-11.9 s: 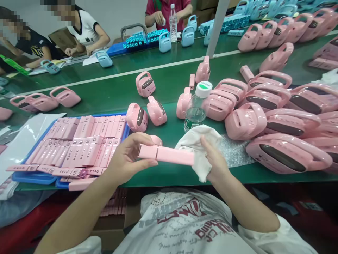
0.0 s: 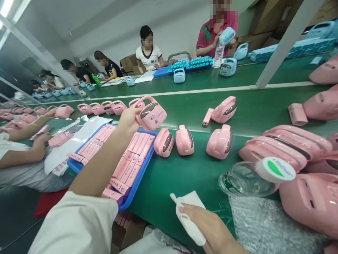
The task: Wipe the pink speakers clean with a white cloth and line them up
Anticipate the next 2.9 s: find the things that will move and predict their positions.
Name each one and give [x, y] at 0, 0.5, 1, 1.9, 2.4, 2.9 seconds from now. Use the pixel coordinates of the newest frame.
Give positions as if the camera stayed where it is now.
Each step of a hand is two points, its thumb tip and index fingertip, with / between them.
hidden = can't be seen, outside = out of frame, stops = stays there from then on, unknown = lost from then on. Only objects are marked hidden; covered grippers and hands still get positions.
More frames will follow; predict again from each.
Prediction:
white cloth: [190, 212] hidden hidden [171, 171] [164, 191] [184, 217]
pink speaker with handle: [150, 114] [170, 103] [168, 111] stops
pink toy microphone: hidden hidden hidden [122, 214] [133, 193] [161, 204]
left hand: [146, 111]/[143, 105] [170, 98]/[168, 99] [136, 140]/[135, 134] [133, 161]/[153, 155] unknown

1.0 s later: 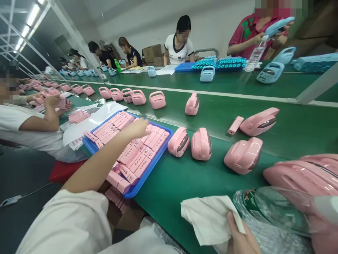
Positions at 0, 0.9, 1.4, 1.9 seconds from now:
white cloth: hidden [197, 177] [184, 195] [199, 227]
pink toy microphone: hidden [153, 216] [171, 199] [194, 215]
left hand: [151, 132]/[151, 126] [159, 157]/[176, 154] unknown

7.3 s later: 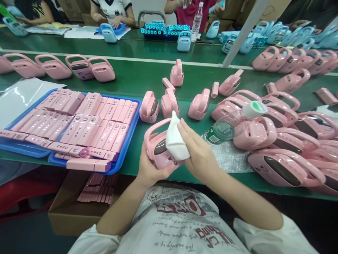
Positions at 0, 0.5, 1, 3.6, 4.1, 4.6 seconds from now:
white cloth: [177, 138] [168, 152] [189, 131] hidden hidden [175, 150]
pink speaker with handle: [161, 146] [167, 149] [172, 151] [150, 61] [149, 71] [149, 71]
right hand: [182, 148]/[172, 131] [171, 166]/[159, 147] [197, 134]/[177, 130] unknown

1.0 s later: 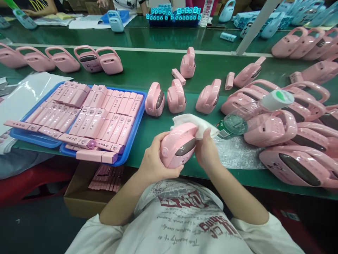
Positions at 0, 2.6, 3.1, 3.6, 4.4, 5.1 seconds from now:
white cloth: [196, 125] hidden hidden [180, 144] [186, 126] [171, 132]
pink speaker with handle: [178, 145] [156, 49] [155, 60] stops
pink toy microphone: hidden hidden hidden [96, 82] [169, 141] [164, 111]
left hand: [180, 165]/[170, 134] [155, 70]/[148, 58] [126, 71]/[122, 69] [104, 86]/[98, 84] [154, 109]/[181, 129] [168, 114]/[173, 125]

